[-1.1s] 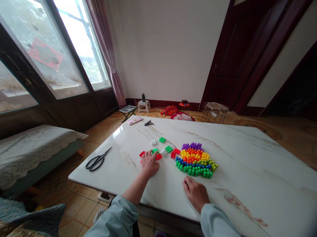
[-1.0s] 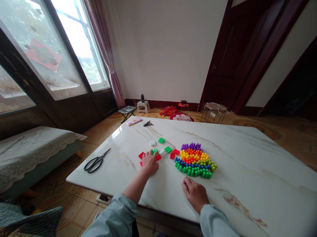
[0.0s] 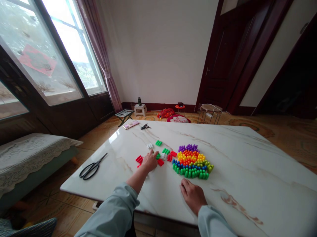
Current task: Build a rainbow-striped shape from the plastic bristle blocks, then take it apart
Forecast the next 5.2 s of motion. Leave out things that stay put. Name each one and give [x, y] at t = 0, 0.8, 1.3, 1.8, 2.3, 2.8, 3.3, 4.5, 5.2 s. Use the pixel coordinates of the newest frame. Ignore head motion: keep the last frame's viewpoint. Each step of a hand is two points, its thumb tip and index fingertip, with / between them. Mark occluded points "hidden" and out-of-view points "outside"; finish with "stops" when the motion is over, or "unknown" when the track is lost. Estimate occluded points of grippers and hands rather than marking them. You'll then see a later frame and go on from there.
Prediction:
green plastic block: hidden [179, 185] [180, 182] [180, 184] [202, 178] stops
green plastic block: [158, 157] [164, 170] [169, 181] [164, 176] [164, 178] [165, 174] [171, 179] [194, 180] [192, 178]
green plastic block: hidden hidden [164, 174] [160, 169] [163, 170] [167, 178] [172, 185] stops
left hand: [155, 160]/[159, 153] [174, 189]/[179, 186] [163, 166]/[168, 166] [159, 166]/[166, 160] [162, 169]/[167, 165] [166, 171]/[171, 170] [171, 172]/[174, 178] [172, 171]/[180, 178] [172, 171]/[180, 177]
right hand: [183, 184]/[182, 187] [181, 186]/[178, 183] [183, 184]/[181, 179] [184, 185]/[182, 182] [207, 181]/[208, 178] [198, 185]/[196, 184] [175, 178]/[170, 171] [193, 187]/[193, 190] [191, 185]/[192, 180]

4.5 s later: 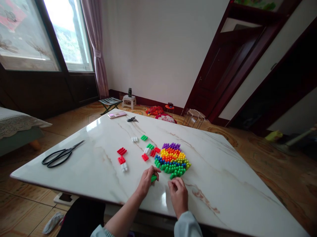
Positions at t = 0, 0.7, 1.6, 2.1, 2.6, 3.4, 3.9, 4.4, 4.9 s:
green plastic block: [154, 178] [153, 178] [160, 174] [163, 175] [162, 173] [163, 169] stops
left hand: [154, 165]/[161, 172] [154, 165]/[161, 172] [159, 172]/[161, 169] [159, 179]/[164, 174] [156, 179]/[162, 179] [154, 175]/[161, 171] [155, 176]/[162, 173] [153, 177]/[159, 174] [153, 147]/[150, 136]
right hand: [171, 181]/[170, 185] [169, 179]/[170, 176] [162, 177]/[163, 176] [164, 179]/[163, 181] [163, 181]/[160, 177] [167, 178]/[165, 179] [166, 178]/[166, 174] [161, 180]/[160, 184] [161, 182]/[158, 184]

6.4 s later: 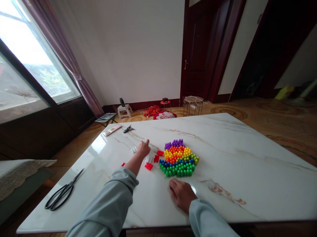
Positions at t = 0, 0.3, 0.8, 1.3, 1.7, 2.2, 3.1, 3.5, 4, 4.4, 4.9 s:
green plastic block: hidden [138, 146] [152, 172] [168, 185] [171, 193] [187, 176] [199, 165] [196, 166] stops
green plastic block: hidden hidden [146, 178] [157, 189] [162, 192] [159, 188] [146, 173] [152, 175] [155, 176] [165, 180] [170, 184]
left hand: [147, 147]/[148, 143] [139, 150]/[141, 145] [154, 172]/[150, 165] [167, 189]/[165, 182] [168, 194]/[170, 186] [167, 183]/[166, 179] [152, 170]/[152, 170] [158, 175]/[155, 170] [158, 178]/[157, 171] [164, 185]/[163, 174] [172, 189]/[168, 185]
right hand: [172, 189]/[171, 191] [171, 188]/[171, 189] [171, 188]/[171, 188] [168, 190]/[169, 178] [173, 192]/[170, 188] [191, 176]/[192, 173] [204, 166]/[204, 163] [201, 166]/[201, 164] [202, 169]/[203, 170] [191, 173]/[192, 174] [173, 187]/[172, 183]

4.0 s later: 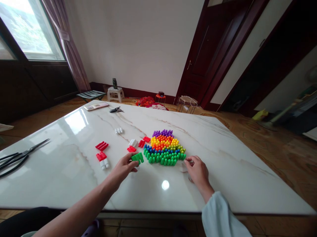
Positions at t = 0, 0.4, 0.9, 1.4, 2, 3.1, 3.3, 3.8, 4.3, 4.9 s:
green plastic block: [138, 158] [148, 164] [152, 168] [163, 165] [185, 159] stops
left hand: [140, 161]/[140, 155] [146, 169]/[146, 159] [153, 173]/[149, 169] [152, 173]/[154, 172] [151, 176]/[153, 176] [150, 177]/[153, 176] [149, 177]/[153, 175] [109, 162]/[107, 144] [126, 158]/[120, 140] [143, 147]/[149, 139]
right hand: [186, 160]/[186, 161] [176, 162]/[176, 163] [154, 172]/[155, 168] [164, 169]/[164, 165] [189, 162]/[186, 157] [184, 160]/[186, 158] [184, 160]/[187, 157] [166, 168]/[165, 164] [153, 178]/[150, 176] [151, 179]/[149, 179]

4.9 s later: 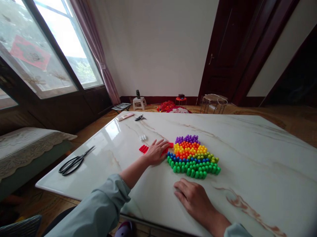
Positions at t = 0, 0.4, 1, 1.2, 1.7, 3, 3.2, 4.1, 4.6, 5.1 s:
white plastic block: [144, 138] [144, 139] [146, 141] [155, 162] [173, 175] [177, 178] [178, 179] [175, 179] stops
red plastic block: [129, 163] [129, 163] [129, 163] [129, 163] [129, 163] [129, 163] [129, 163] [129, 163] [137, 158] [144, 154]
left hand: [167, 155]/[171, 146] [155, 140]/[151, 135] [148, 140]/[148, 138] [155, 153]/[157, 156] [177, 180]/[173, 172] [171, 177]/[174, 174] [172, 178]/[174, 174] [160, 161]/[158, 148] [153, 159]/[151, 148] [146, 155]/[145, 145]
right hand: [177, 192]/[175, 191] [177, 192]/[175, 191] [177, 190]/[175, 190] [177, 189]/[174, 188] [177, 178]/[176, 172] [187, 180]/[187, 182] [189, 182]/[186, 179] [183, 183]/[181, 180] [183, 183]/[181, 181] [182, 186]/[180, 183]

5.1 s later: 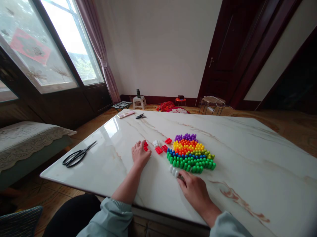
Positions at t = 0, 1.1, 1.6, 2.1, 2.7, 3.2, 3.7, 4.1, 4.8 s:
white plastic block: [174, 171] [174, 172] [175, 173] [172, 173] [167, 172] stops
red plastic block: [145, 144] [147, 141] [146, 139] [179, 174] [199, 175] [188, 172] [179, 170] [178, 168] [177, 168]
red plastic block: [146, 149] [147, 148] [141, 148] [167, 182] [169, 188] [171, 188] [164, 180] [163, 176] [175, 176]
left hand: [147, 150]/[146, 141] [148, 149]/[150, 142] [147, 144]/[147, 142] [177, 179]/[177, 178] [183, 188]/[183, 182] [180, 178]/[179, 173] [171, 169]/[173, 172] [163, 162]/[171, 166] [171, 171]/[178, 172]
right hand: [181, 178]/[178, 176] [180, 178]/[178, 176] [182, 178]/[178, 175] [179, 178]/[177, 171] [202, 176]/[204, 171] [191, 172]/[189, 170] [183, 170]/[180, 168] [182, 170]/[180, 166] [177, 178]/[173, 173]

